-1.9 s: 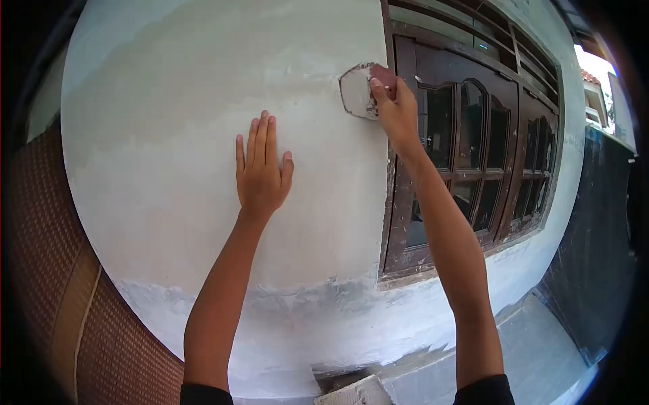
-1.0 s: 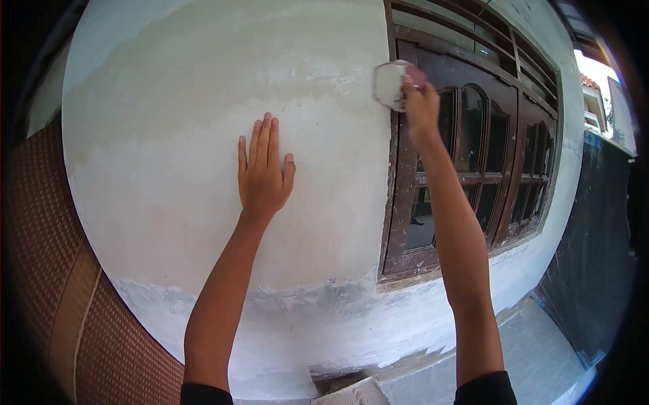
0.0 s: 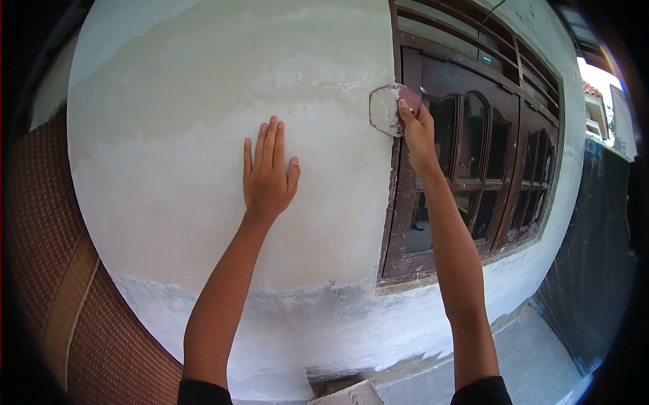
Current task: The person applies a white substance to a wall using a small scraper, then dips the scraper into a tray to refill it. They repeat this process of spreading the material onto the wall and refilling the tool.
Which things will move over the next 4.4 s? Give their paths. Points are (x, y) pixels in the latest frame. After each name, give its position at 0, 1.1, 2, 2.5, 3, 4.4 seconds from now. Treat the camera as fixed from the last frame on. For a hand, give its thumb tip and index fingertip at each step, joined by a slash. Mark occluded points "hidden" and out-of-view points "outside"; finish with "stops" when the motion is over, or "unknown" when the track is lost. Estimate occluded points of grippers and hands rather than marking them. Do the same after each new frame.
small red plaster scraper: (392, 108) (401, 115) (391, 113) (418, 105) (394, 98) (399, 101)
right hand: (400, 102)/(399, 101) (410, 109)/(407, 108) (405, 105)/(402, 103) (420, 98)/(419, 99) (403, 91)/(403, 91) (408, 94)/(409, 92)

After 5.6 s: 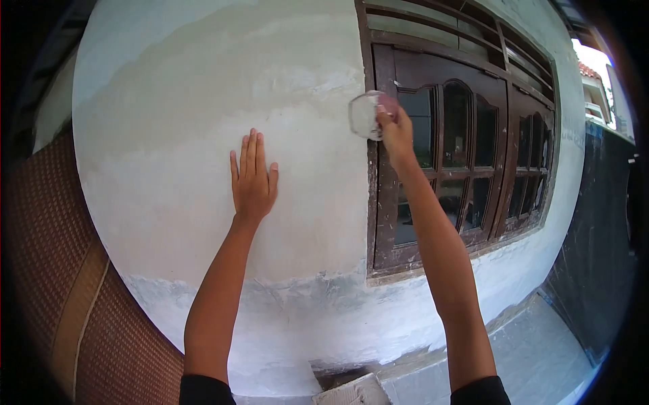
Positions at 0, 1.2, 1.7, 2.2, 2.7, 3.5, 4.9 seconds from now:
small red plaster scraper: (371, 114) (367, 322) (369, 393) (367, 397) (363, 393) outside outside
left hand: (269, 166)/(260, 135) (279, 327)/(280, 316) (300, 391)/(299, 385) outside outside outside outside
right hand: (381, 108)/(380, 103) (374, 318)/(371, 313) (373, 390)/(373, 389) (368, 395)/(372, 392) (364, 393)/(364, 390) outside outside

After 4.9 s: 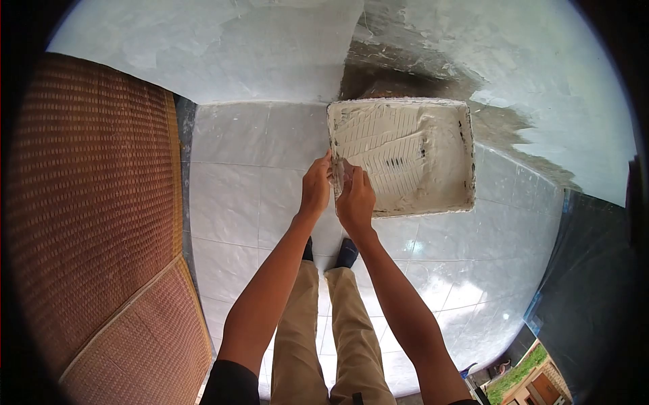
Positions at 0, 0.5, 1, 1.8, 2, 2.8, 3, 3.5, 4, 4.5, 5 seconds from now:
small red plaster scraper: (344, 174) (357, 181) (414, 171) hidden hidden hidden hidden hidden hidden hidden hidden
left hand: (322, 160)/(331, 150) (326, 156)/(334, 149) (335, 112)/(341, 95) unknown
right hand: (348, 179)/(350, 170) (363, 178)/(363, 170) (426, 170)/(419, 154) unknown

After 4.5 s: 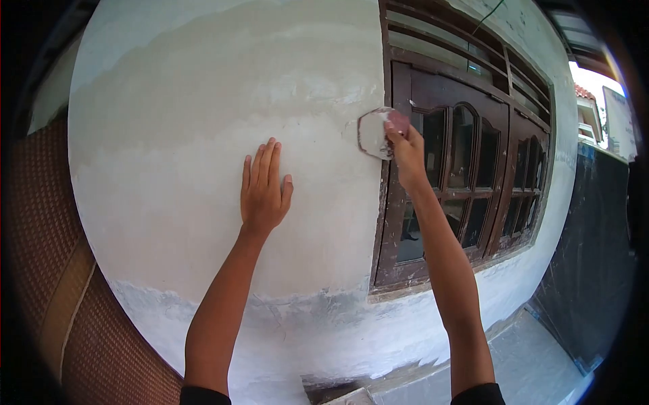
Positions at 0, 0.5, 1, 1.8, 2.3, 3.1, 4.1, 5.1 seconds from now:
small red plaster scraper: (381, 133) (407, 131) (386, 137) (399, 125) (390, 132) (386, 132) (407, 121) (366, 128)
right hand: (387, 125)/(387, 125) (411, 122)/(406, 121) (395, 130)/(392, 128) (403, 114)/(402, 113) (398, 125)/(397, 123) (389, 125)/(389, 123) (409, 112)/(406, 110) (380, 118)/(382, 111)

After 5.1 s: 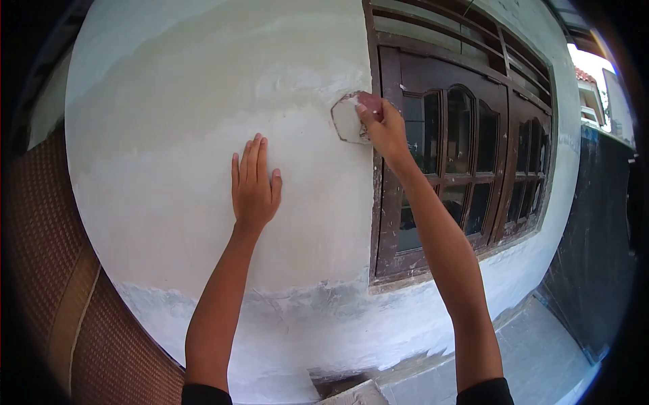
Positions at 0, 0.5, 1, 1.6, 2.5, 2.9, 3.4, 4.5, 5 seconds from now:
small red plaster scraper: (355, 115) (401, 117) (366, 125) (377, 99) (397, 105) (401, 135) (388, 227) outside (358, 396)
right hand: (368, 104)/(371, 98) (401, 109)/(398, 107) (383, 112)/(383, 107) (387, 91)/(387, 87) (396, 99)/(397, 98) (409, 129)/(408, 128) (398, 219)/(392, 214) outside/(377, 403) (360, 396)/(360, 394)

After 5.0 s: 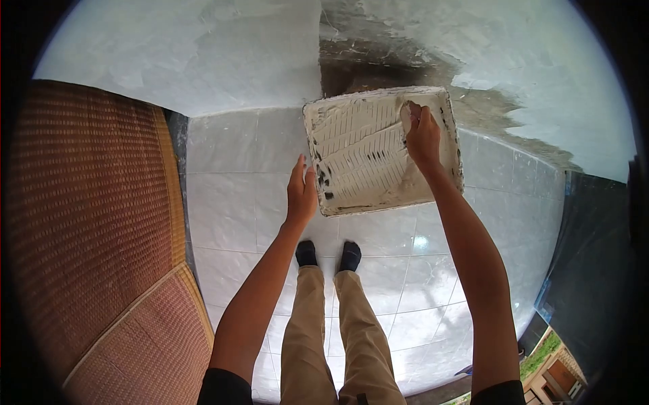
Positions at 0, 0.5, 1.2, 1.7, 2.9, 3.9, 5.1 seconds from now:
small red plaster scraper: (410, 115) (359, 134) (313, 163) (330, 166) hidden hidden hidden
right hand: (414, 118)/(415, 113) (363, 149)/(360, 137) (318, 167)/(321, 164) (334, 164)/(339, 159) unknown

